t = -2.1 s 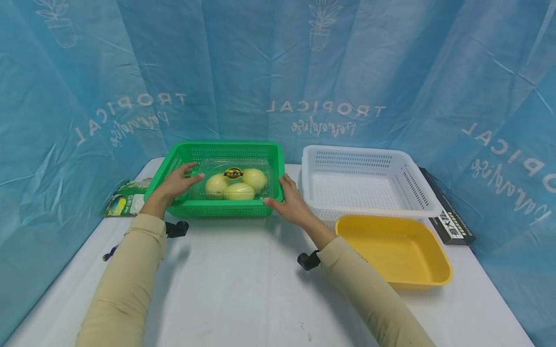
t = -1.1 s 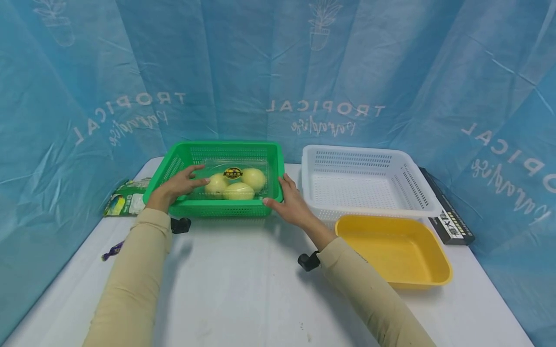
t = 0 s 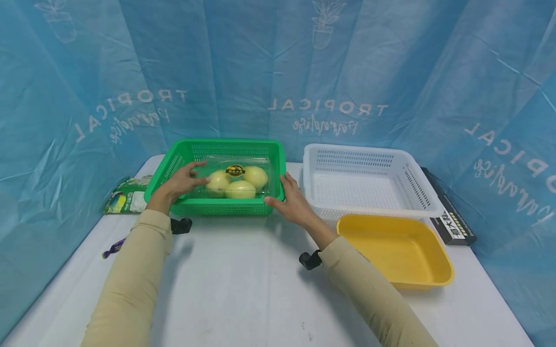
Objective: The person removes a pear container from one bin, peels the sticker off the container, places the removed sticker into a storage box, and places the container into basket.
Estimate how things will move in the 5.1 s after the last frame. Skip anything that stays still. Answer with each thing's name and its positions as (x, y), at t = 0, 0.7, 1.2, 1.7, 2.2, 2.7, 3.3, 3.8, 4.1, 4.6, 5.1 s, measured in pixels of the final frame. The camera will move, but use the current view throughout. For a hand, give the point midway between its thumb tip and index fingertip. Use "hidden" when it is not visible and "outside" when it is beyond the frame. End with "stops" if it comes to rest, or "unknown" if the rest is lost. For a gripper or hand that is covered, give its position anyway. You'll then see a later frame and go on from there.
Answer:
clear plastic container of pears: (234, 178) (234, 176) (235, 175) (236, 173) (237, 173) (236, 172) (235, 172) (232, 171) (229, 168) (225, 165) (217, 161)
black and yellow sticker: (235, 171) (237, 168) (238, 165) (240, 163) (241, 163) (241, 164) (239, 164) (235, 162) (233, 159) (227, 154) (219, 148)

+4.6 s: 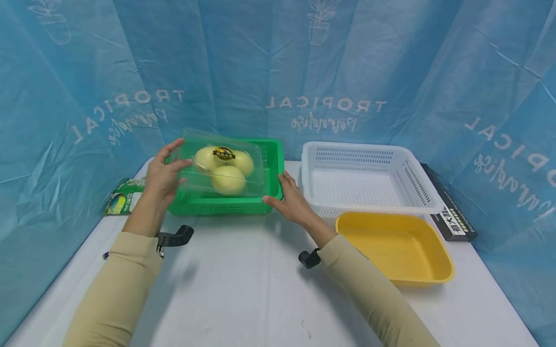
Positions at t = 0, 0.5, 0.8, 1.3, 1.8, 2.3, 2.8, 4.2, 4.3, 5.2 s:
clear plastic container of pears: (222, 165) (214, 161) (207, 161) (205, 163) (206, 176) (210, 201) (213, 223) (229, 255) (231, 255) (245, 255)
black and yellow sticker: (223, 153) (215, 148) (210, 146) (207, 150) (207, 162) (210, 185) (215, 205) (230, 238) (232, 239) (244, 239)
left hand: (183, 149) (171, 145) (162, 143) (154, 147) (149, 162) (154, 188) (156, 209) (179, 240) (181, 240) (199, 244)

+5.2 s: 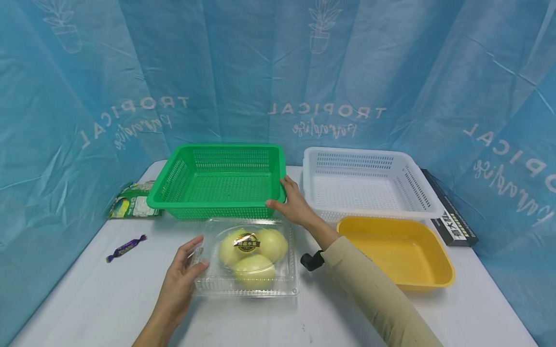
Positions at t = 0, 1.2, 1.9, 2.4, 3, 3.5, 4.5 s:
left hand: (202, 247) (213, 246) unknown
right hand: (269, 189) (270, 189) (270, 191) (271, 191) (259, 202) (248, 221) (243, 236)

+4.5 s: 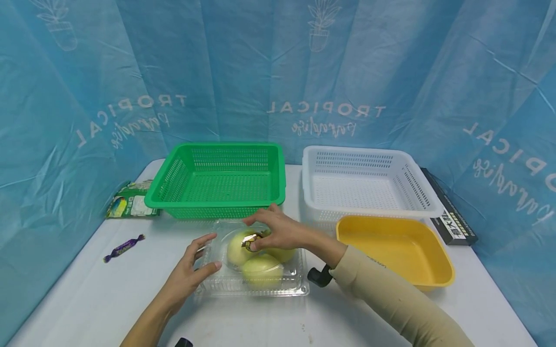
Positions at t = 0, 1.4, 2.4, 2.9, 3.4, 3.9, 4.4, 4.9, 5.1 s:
black and yellow sticker: (252, 242) (253, 243) (253, 242) (253, 242) (252, 243) (252, 244) (255, 239) (264, 232) (270, 230)
right hand: (241, 236) (243, 246) (245, 243) (249, 247) (249, 246) (249, 244) (251, 241) (261, 233) (267, 232)

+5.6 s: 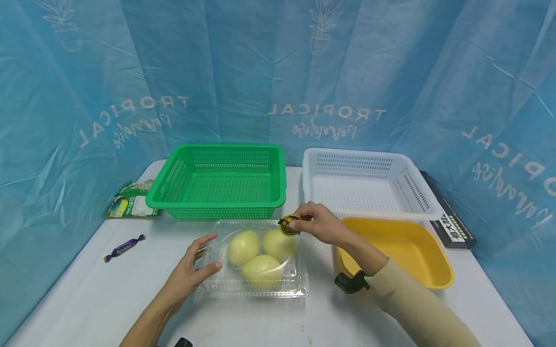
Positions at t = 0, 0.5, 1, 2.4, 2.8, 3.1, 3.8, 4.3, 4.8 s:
black and yellow sticker: (288, 226) (309, 223) (328, 222) (376, 236) (381, 239) (380, 244) (377, 255) stops
right hand: (286, 227) (304, 224) (325, 225) (370, 237) (374, 240) (375, 244) (374, 255) (372, 256) (369, 253)

